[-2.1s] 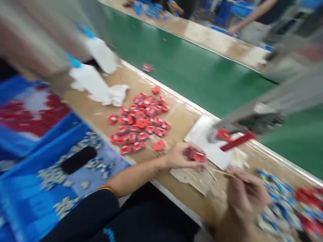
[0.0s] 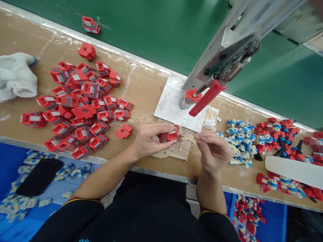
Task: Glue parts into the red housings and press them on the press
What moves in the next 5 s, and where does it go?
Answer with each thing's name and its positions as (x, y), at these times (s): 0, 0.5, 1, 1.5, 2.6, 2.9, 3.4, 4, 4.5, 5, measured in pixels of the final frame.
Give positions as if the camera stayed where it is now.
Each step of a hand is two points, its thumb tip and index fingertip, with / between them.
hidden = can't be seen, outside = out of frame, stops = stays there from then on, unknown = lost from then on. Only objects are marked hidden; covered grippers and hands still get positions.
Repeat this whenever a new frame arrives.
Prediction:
red housing with grey stripes: (168, 136) (168, 138) (167, 137) (165, 129) (177, 146) (177, 148) (146, 138) (113, 125) (122, 127) (137, 100)
red housing with blue-white insert: (192, 95) (192, 95) (192, 95) (192, 95) (192, 95) (192, 95) (192, 95) (192, 95) (216, 104) (232, 80)
blue, white and yellow part: hidden hidden hidden hidden (203, 158) (180, 154) (144, 148) (109, 136) (127, 135) hidden
wooden cotton swab: (189, 139) (178, 140) (186, 140) stops
left hand: (176, 140)/(175, 133) (176, 141)/(177, 134) (175, 140)/(175, 132) (167, 134)/(168, 123) (180, 156)/(181, 138) (182, 164)/(186, 141) (144, 155)/(144, 120) (97, 142)/(108, 122) (124, 138)/(115, 118) (146, 107)/(136, 99)
right hand: (195, 139)/(195, 140) (183, 141)/(182, 142) (197, 140)/(196, 139) (221, 137)/(218, 128) (198, 162)/(206, 153) (183, 156)/(175, 156) (210, 145)/(210, 124) unknown

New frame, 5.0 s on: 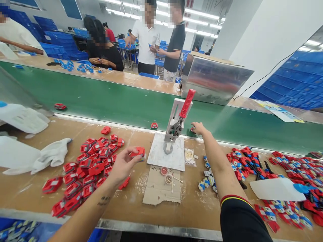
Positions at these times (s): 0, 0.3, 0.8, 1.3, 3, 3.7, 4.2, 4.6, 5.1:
red housing with grey stripes: (137, 152) (163, 140) (166, 142) (169, 143) stops
red housing with grey stripes: (154, 126) (154, 126) (154, 126) (154, 126) hidden (187, 179) (154, 159) (156, 166) (157, 169)
red housing with blue-white insert: (193, 130) (204, 139) stops
wooden cotton swab: (178, 179) (178, 179) (178, 179) (178, 179) (178, 179) (178, 179) (173, 180) (173, 175) (165, 176)
press lever with red handle: (187, 104) (187, 104) (185, 137) (177, 148) (172, 144) stops
left hand: (142, 155)/(136, 152) (166, 146)/(164, 137) (171, 147)/(171, 139) (173, 148)/(173, 141) (167, 149)/(166, 137) (145, 188)/(149, 174) (151, 157)/(154, 155) (160, 174)/(158, 163) (162, 177)/(160, 168)
right hand: (188, 124)/(190, 121) (205, 101)/(208, 89) (177, 141)/(174, 134) (172, 151)/(168, 154) (187, 130)/(185, 134) (187, 185)/(188, 176) (173, 182)/(171, 181) (174, 173)/(171, 175) (168, 171)/(166, 168)

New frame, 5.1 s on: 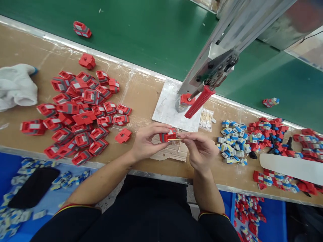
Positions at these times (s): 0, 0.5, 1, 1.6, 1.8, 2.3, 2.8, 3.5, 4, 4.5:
red housing with grey stripes: (168, 136) (166, 136) (165, 135) (166, 138) (166, 138) (166, 138) (165, 137) (164, 135) (164, 131) (181, 153)
wooden cotton swab: (175, 139) (179, 138) (178, 136) (175, 137) (176, 137) (180, 137) (177, 141) (181, 138) (188, 142) (188, 142)
left hand: (171, 141)/(172, 132) (171, 140)/(172, 131) (170, 138)/(169, 131) (173, 143)/(171, 133) (173, 142)/(172, 133) (172, 142)/(171, 133) (171, 141)/(171, 132) (167, 139)/(168, 130) (167, 135)/(167, 124) (180, 154)/(184, 139)
right hand: (183, 138)/(183, 137) (185, 139)/(183, 137) (185, 138)/(180, 140) (183, 138)/(181, 137) (184, 137)/(182, 137) (186, 137)/(182, 136) (185, 140)/(182, 141) (184, 143)/(178, 142) (227, 129)/(226, 124) (210, 169)/(210, 156)

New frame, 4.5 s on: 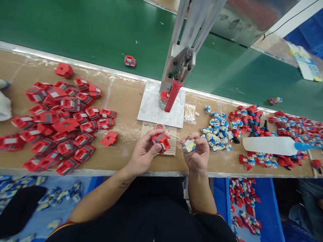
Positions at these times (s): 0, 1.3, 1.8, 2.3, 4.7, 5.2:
red housing with grey stripes: (161, 143) (105, 131) (122, 105) hidden (167, 96) (168, 96)
red housing with grey stripes: (130, 61) (130, 61) (130, 61) hidden (224, 90) (213, 88)
blue, white and yellow part: (189, 145) (103, 137) (129, 115) (215, 53) hidden hidden
press lever with red handle: (173, 97) (192, 100) (177, 108) outside (190, 103) (185, 103)
left hand: (160, 144)/(165, 131) (105, 133)/(113, 124) (131, 123)/(123, 103) (231, 73)/(237, 25) (167, 101)/(171, 90) (169, 101)/(171, 90)
right hand: (190, 154)/(190, 144) (225, 128)/(180, 86) (164, 104)/(166, 95) (167, 102)/(168, 95) unknown

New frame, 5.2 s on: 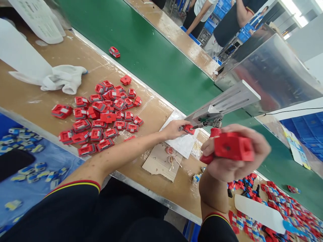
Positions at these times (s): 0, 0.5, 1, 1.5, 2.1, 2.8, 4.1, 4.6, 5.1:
red housing with grey stripes: (234, 147) (190, 155) (161, 160) (160, 137) (159, 148) (162, 153) (165, 148) stops
wooden cotton swab: (178, 163) (178, 163) (174, 160) (171, 158) (186, 156) (171, 153) (182, 159) (171, 155) (186, 161)
press lever with red handle: (210, 146) (198, 134) stops
right hand: (240, 160)/(246, 127) (173, 130)/(171, 120) (170, 171)/(174, 165) (173, 160)/(170, 161) (197, 156)/(198, 154) (178, 153)/(179, 152) (187, 157)/(187, 157) (179, 153)/(178, 155) (190, 160)/(190, 160)

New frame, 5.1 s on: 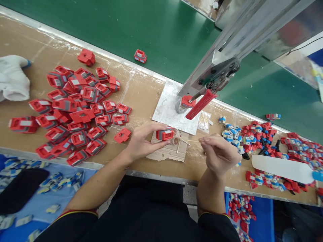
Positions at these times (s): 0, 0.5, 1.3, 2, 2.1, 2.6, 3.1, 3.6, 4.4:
red housing with grey stripes: (165, 134) (164, 132) (178, 151) (174, 148) (174, 148) (170, 151) (167, 167) (125, 132) (256, 146)
blue, white and yellow part: hidden hidden (211, 159) (178, 155) (177, 156) (172, 161) (170, 181) (117, 142) (232, 171)
wooden cotton swab: (194, 141) (186, 142) stops
press lever with red handle: (200, 105) (200, 105) (200, 105) (200, 105) (200, 105) (200, 105) (200, 105) (200, 105) (247, 70)
left hand: (172, 142)/(169, 131) (167, 138)/(166, 126) (184, 158)/(180, 142) (178, 170)/(177, 147) (179, 171)/(175, 147) (171, 165)/(170, 150) (167, 184)/(165, 160) (113, 139)/(130, 129) unknown
right hand: (197, 141)/(197, 142) (229, 133)/(225, 129) (215, 171)/(210, 148) (174, 159)/(181, 149) (173, 160)/(180, 152) (165, 164)/(176, 159) (174, 189)/(173, 156) (180, 106)/(183, 98) (179, 103)/(181, 95)

